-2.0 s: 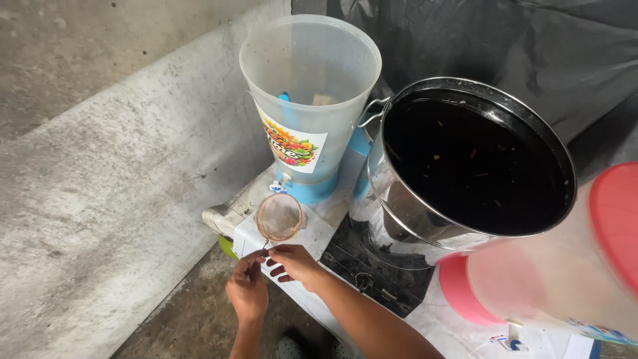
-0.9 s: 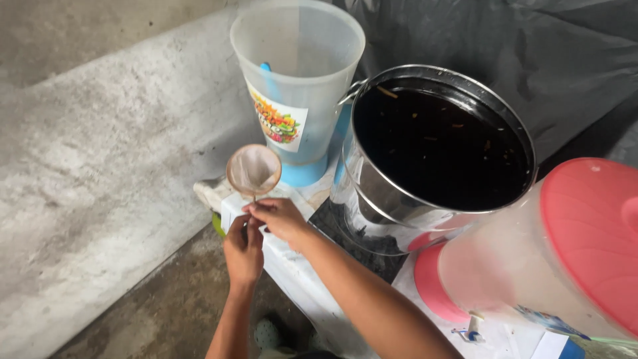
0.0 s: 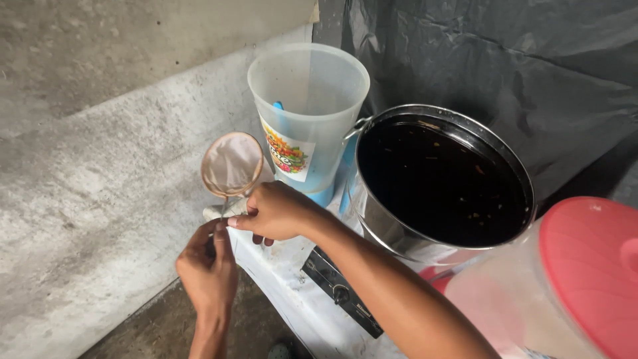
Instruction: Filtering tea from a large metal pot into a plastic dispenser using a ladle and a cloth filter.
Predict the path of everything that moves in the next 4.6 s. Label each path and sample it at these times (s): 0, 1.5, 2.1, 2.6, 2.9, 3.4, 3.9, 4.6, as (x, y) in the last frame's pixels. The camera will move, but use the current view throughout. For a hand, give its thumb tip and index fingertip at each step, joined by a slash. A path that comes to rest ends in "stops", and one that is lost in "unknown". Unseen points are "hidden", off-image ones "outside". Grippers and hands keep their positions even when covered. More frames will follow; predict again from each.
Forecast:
cloth filter with wire handle: (233, 168) (268, 20) (300, 42) (293, 38) (312, 52) (317, 61) (312, 64) (315, 78)
blue plastic ladle: (282, 121) (318, 102) (351, 53) outside (507, 26) (504, 113) (471, 129) (449, 148)
left hand: (218, 226)/(226, 224) (236, 69)/(249, 70) (271, 89)/(282, 91) (269, 92)/(278, 89) (276, 98)/(285, 93) (280, 103)/(288, 100) (277, 100)/(285, 100) (285, 109)/(285, 111)
right hand: (229, 223)/(261, 238) (323, 58)/(324, 66) (383, 11)/(392, 5) outside outside outside (600, 126)/(601, 112) (541, 219)/(549, 221)

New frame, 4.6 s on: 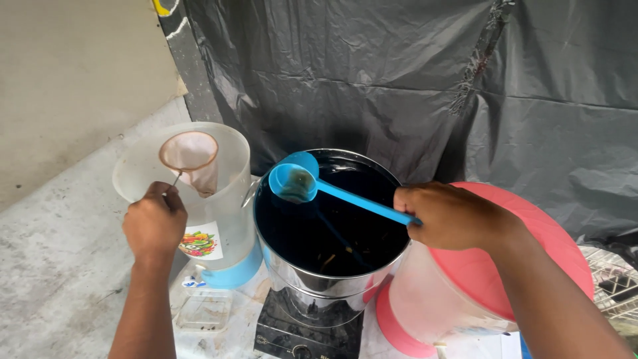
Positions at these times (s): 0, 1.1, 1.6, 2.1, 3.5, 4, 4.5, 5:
cloth filter with wire handle: (191, 157) (191, 157) (194, 161) (190, 159) (191, 165) (191, 166) (189, 170) (192, 174)
blue plastic ladle: (328, 188) (336, 192) (347, 196) (346, 175) (286, 128) (242, 117) (220, 124) (216, 130)
right hand: (412, 224)/(418, 223) (410, 215)/(411, 216) (409, 203)/(417, 207) (421, 175)/(430, 191) (361, 118)/(362, 124) (305, 107)/(306, 113) (271, 126)/(274, 125) (268, 136)/(269, 137)

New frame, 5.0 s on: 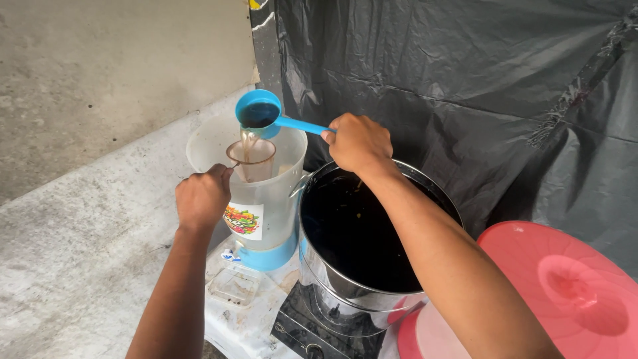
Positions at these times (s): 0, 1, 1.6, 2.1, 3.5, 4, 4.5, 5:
blue plastic ladle: (282, 121) (282, 118) (281, 119) (280, 120) (286, 119) (331, 121) (390, 150) (391, 182)
right hand: (330, 134)/(330, 136) (328, 136)/(332, 133) (330, 137)/(335, 135) (331, 140)/(335, 130) (349, 149)/(348, 141) (395, 143)/(396, 146) (482, 170)/(474, 167) (464, 205)/(454, 195)

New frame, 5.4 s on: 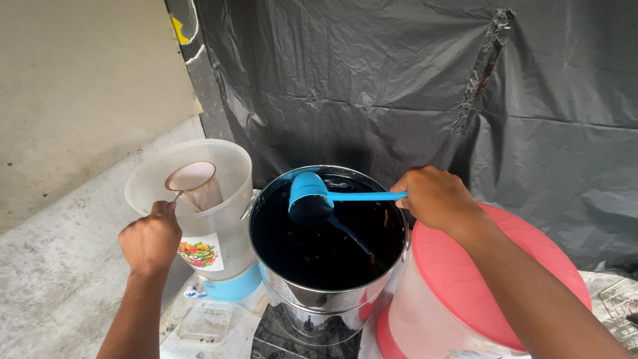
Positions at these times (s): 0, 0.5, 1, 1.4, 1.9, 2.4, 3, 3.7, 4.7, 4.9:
blue plastic ladle: (338, 196) (356, 205) (356, 208) (339, 186) (320, 155) (304, 162) (244, 137) (221, 142) stops
right hand: (399, 203)/(393, 198) (415, 205)/(415, 199) (424, 200)/(430, 209) (409, 177)/(416, 191) (394, 136)/(399, 147) (370, 137)/(380, 156) (303, 120)/(308, 132) (265, 137)/(279, 138) (259, 152)/(273, 153) (259, 153)/(273, 154)

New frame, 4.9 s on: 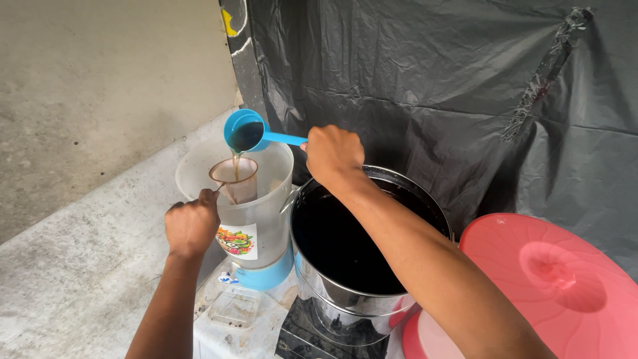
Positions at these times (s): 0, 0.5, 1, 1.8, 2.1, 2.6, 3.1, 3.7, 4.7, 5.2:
blue plastic ladle: (268, 136) (268, 132) (267, 133) (266, 130) (263, 131) (261, 129) (257, 132) (291, 138) (382, 179) (383, 193)
right hand: (307, 147)/(320, 149) (309, 148)/(321, 148) (309, 148)/(320, 150) (312, 149)/(317, 139) (311, 151)/(315, 138) (315, 145)/(313, 138) (312, 149)/(310, 145) (353, 156)/(353, 153) (455, 186)/(452, 183) (456, 202)/(455, 200)

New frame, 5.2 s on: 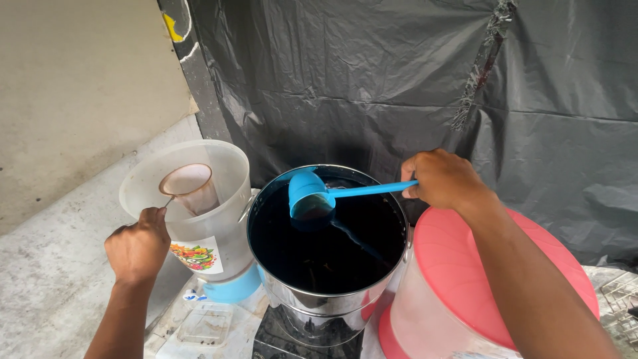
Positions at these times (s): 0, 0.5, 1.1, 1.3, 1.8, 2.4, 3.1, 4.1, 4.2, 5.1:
blue plastic ladle: (340, 192) (341, 203) (345, 207) (345, 213) (345, 217) (349, 202) (342, 188) (337, 171) (336, 176) (320, 182)
right hand: (410, 195)/(409, 193) (403, 199)/(401, 198) (408, 199)/(405, 203) (407, 200)/(406, 207) (408, 206)/(427, 204) (402, 197)/(421, 201) (397, 179)/(411, 184) (397, 167)/(415, 167) (395, 169)/(413, 173) (379, 171)/(396, 175)

